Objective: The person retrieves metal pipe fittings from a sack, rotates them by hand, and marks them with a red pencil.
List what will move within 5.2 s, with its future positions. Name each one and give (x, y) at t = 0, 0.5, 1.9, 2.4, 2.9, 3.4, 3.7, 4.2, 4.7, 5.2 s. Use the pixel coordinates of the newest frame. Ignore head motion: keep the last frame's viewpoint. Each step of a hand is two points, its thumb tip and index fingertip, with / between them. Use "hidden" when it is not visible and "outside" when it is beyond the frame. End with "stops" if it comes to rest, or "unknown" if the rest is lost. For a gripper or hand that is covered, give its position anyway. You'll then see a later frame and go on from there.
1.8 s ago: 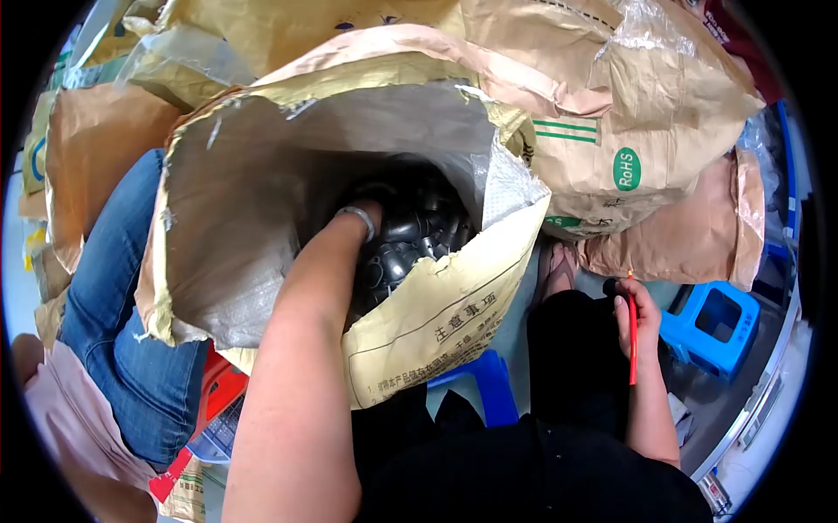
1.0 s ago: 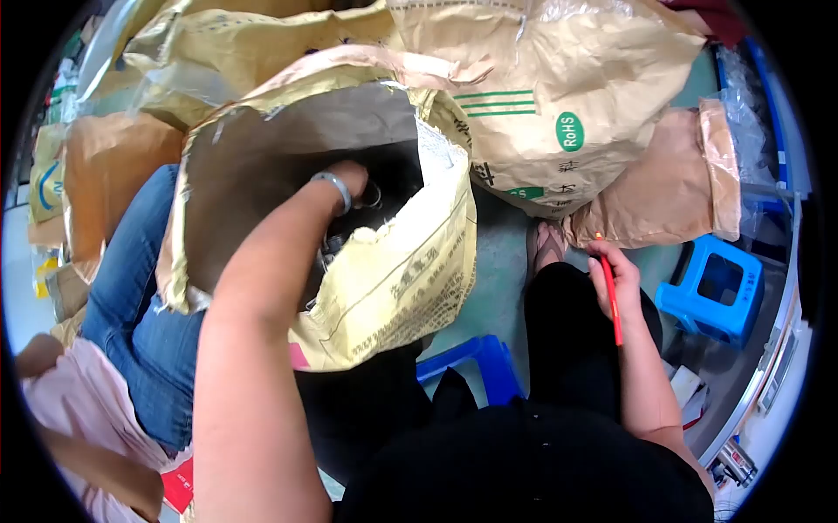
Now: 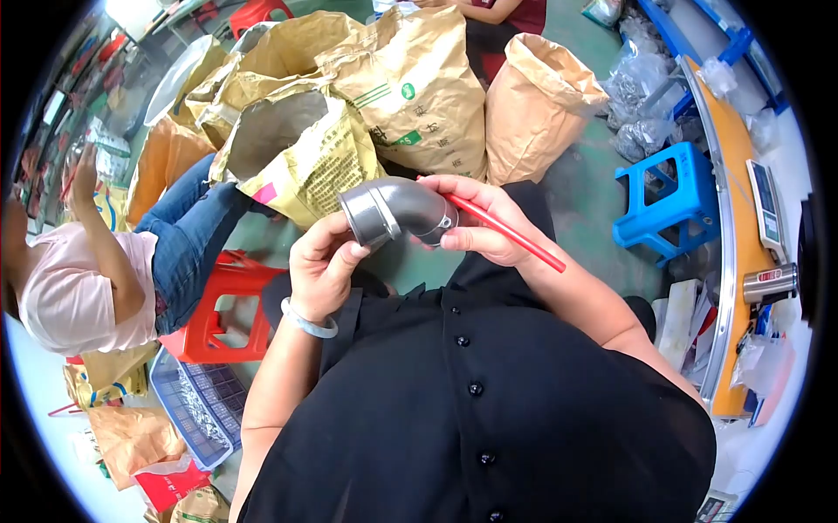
curved metal pipe fitting: (398, 208) (384, 238) (388, 247) (391, 256) (395, 250) (398, 243) (389, 237) (388, 243) (393, 250) (399, 253)
red pencil: (501, 229) (473, 240) (479, 246) (479, 238) (487, 221) (479, 207) (476, 211) (456, 243) (454, 244) (464, 224)
left hand: (364, 250)/(360, 219) (363, 282)/(332, 210) (364, 283)/(357, 223) (372, 285)/(374, 240) (364, 272)/(383, 244) (397, 291)/(393, 244) (399, 282)/(385, 246) (393, 278)/(390, 245) (401, 286)/(395, 253) (398, 285)/(398, 257)
right hand: (444, 246)/(418, 186) (431, 252)/(408, 204) (429, 265)/(410, 203) (430, 257)/(403, 199) (436, 239)/(410, 186) (429, 215)/(405, 179) (420, 215)/(401, 181) (404, 259)/(390, 190) (397, 249)/(392, 201) (401, 227)/(390, 205)

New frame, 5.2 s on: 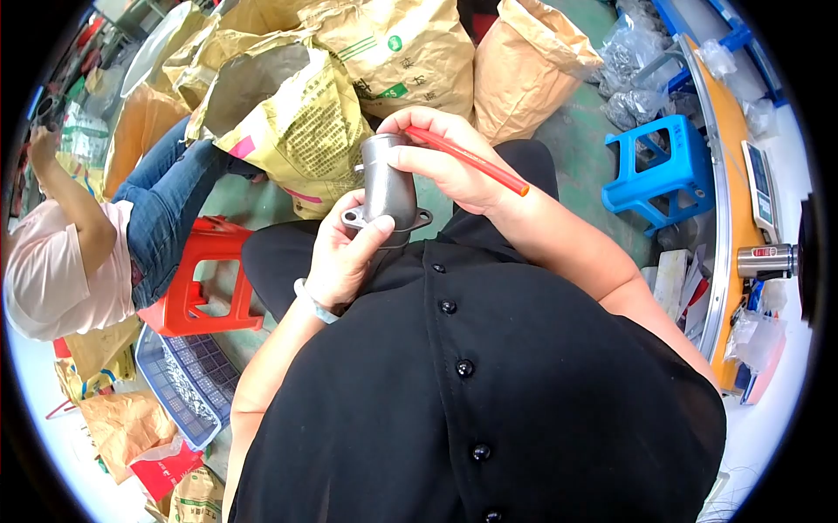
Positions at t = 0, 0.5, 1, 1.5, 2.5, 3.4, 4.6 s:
red pencil: (461, 154) (462, 153) (460, 150) (466, 147) (439, 195) (469, 169) (466, 165)
left hand: (387, 222)/(386, 194) (395, 234)/(389, 195) (373, 212)/(388, 194) (398, 229)/(386, 193) (398, 226)/(369, 188) (393, 224)/(362, 186) (386, 230)/(363, 187)
right hand: (391, 156)/(378, 135) (390, 159)/(378, 137) (396, 153)/(382, 134) (407, 152)/(389, 126) (385, 202)/(383, 127) (413, 140)/(406, 101) (381, 204)/(386, 192)

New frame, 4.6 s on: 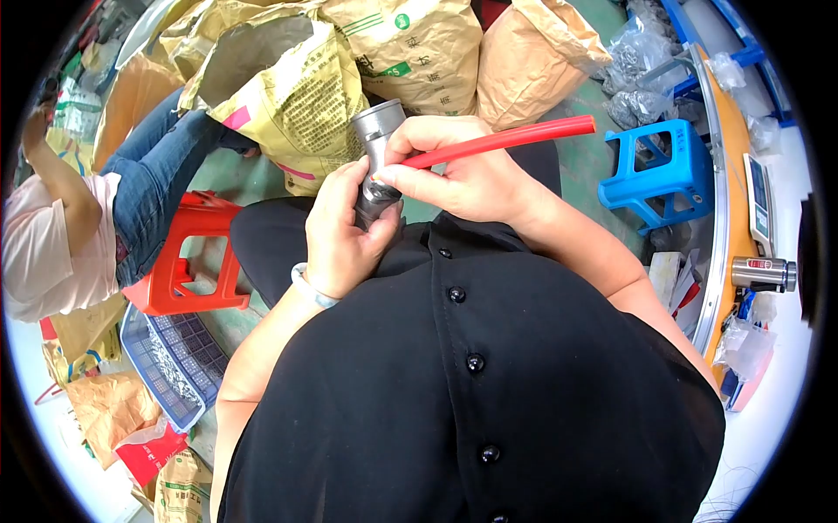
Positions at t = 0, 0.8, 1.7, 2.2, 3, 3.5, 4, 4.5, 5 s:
curved metal pipe fitting: (378, 160) (378, 160) (376, 155) (380, 154) (398, 169) (395, 171) (394, 169) (383, 165) (373, 157)
red pencil: (486, 143) (486, 144) (499, 143) (520, 100) (480, 125) (473, 129) (482, 124) (492, 119) (495, 121)
left hand: (389, 208)/(368, 159) (388, 206)/(369, 157) (390, 203)/(360, 161) (394, 202)/(361, 163) (402, 209)/(381, 172) (399, 206)/(375, 182) (391, 200)/(382, 173) (344, 174)/(373, 164) (330, 166)/(380, 167)
right hand: (391, 178)/(397, 165) (392, 177)/(399, 168) (405, 182)/(411, 171) (438, 119)/(436, 118) (414, 127)/(399, 105) (410, 141)/(398, 117) (417, 135)/(404, 110) (427, 124)/(413, 107) (424, 130)/(413, 109)

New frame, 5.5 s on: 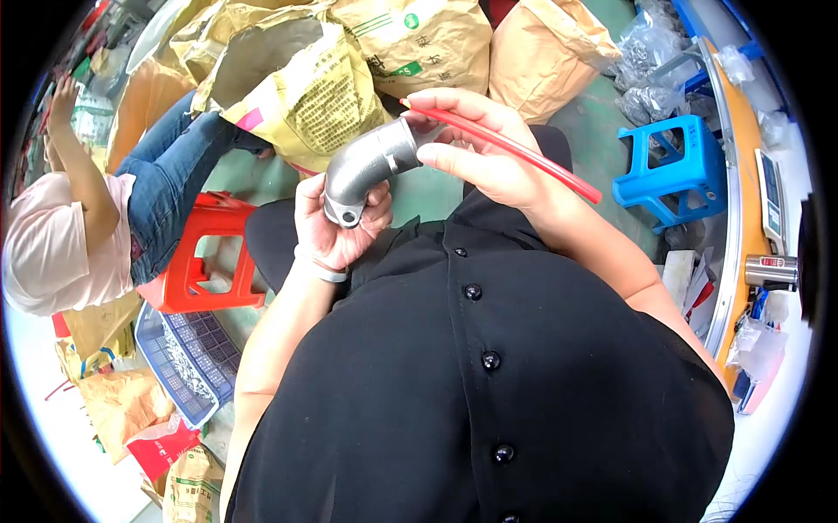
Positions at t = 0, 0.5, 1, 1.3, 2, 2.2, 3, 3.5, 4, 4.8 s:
curved metal pipe fitting: (364, 161) (368, 153) (373, 151) (373, 153) (379, 152) (383, 154) (376, 163) (394, 152) (401, 155) (393, 165)
red pencil: (504, 143) (500, 130) (496, 126) (501, 127) (505, 128) (506, 134) (511, 158) (490, 133) (492, 130) (487, 134)
left hand: (317, 171)/(372, 161) (325, 166)/(376, 158) (331, 163)/(384, 164) (333, 163)/(387, 173) (341, 165)/(395, 182) (346, 166)/(395, 181) (355, 173)/(392, 192) (356, 166)/(408, 193) (349, 165)/(412, 201) (404, 192)/(368, 136)
right hand: (426, 152)/(411, 103) (431, 136)/(415, 99) (434, 131)/(420, 109) (433, 132)/(421, 109) (434, 129)/(425, 111) (429, 136)/(423, 113) (431, 120)/(420, 107) (429, 124)/(420, 118) (435, 125)/(424, 127) (429, 126)/(414, 135)

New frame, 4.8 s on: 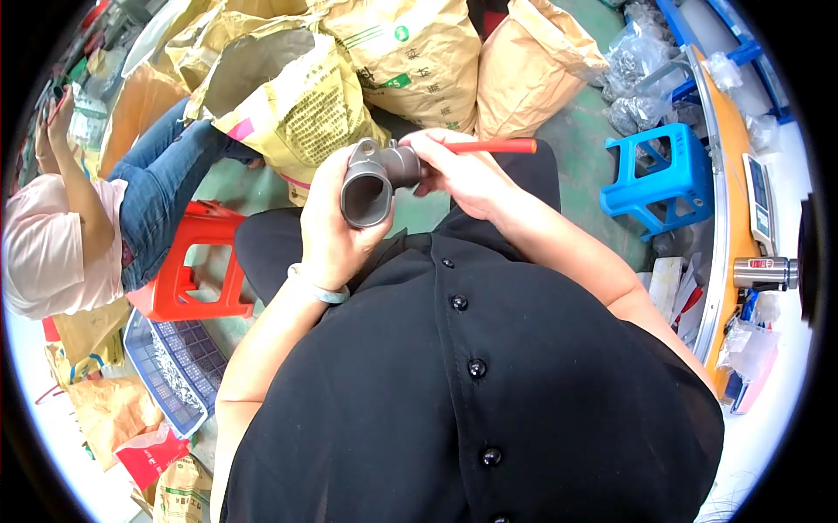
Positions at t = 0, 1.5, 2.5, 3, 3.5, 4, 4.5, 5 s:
curved metal pipe fitting: (380, 177) (385, 196) (370, 185) (379, 192) (372, 181) (375, 186) (378, 193) (375, 199)
red pencil: (471, 146) (464, 194) (468, 179) (446, 186) (498, 143) (505, 140) (508, 142) (496, 159)
left hand: (390, 203)/(355, 148) (383, 228)/(376, 158) (377, 210)/(353, 151) (385, 219)/(372, 157) (377, 203)/(351, 149) (384, 211)/(357, 150) (382, 213)/(366, 158) (383, 214)/(366, 161)
right hand: (415, 139)/(400, 147) (408, 177)/(395, 144) (415, 146)/(410, 135) (396, 170)/(396, 146) (423, 122)/(407, 95) (423, 157)/(423, 145) (428, 156)/(429, 149) (414, 177)/(419, 168)

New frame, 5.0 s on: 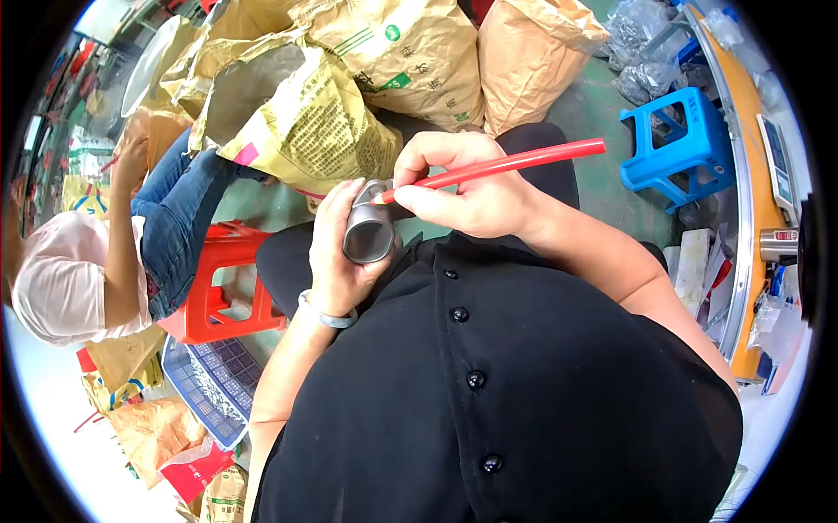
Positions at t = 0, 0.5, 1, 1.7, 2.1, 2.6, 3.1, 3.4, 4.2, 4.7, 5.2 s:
curved metal pipe fitting: (373, 220) (371, 221) (367, 222) (363, 211) (360, 207) (367, 193) (375, 182) (376, 183) (375, 199) (370, 192) (369, 193)
red pencil: (487, 167) (483, 174) (486, 177) (509, 154) (481, 144) (488, 153) (494, 164) (490, 177) (472, 203) (490, 173) (496, 154)
left hand: (385, 232)/(357, 184) (385, 234)/(356, 186) (390, 238)/(352, 186) (377, 237)/(334, 185) (378, 236)/(323, 180) (384, 225)/(327, 168) (361, 228)/(371, 209) (344, 222)/(372, 201) (347, 210)/(385, 196) (341, 225)/(330, 176) (351, 238)/(313, 176)
right hand: (401, 200)/(407, 188) (398, 204)/(402, 194) (403, 208)/(409, 199) (427, 140)/(403, 136) (423, 135)/(406, 155) (411, 167)/(400, 154) (418, 173)/(408, 135) (414, 184)/(402, 140) (404, 207)/(385, 153) (425, 193)/(398, 136) (424, 174)/(403, 129)

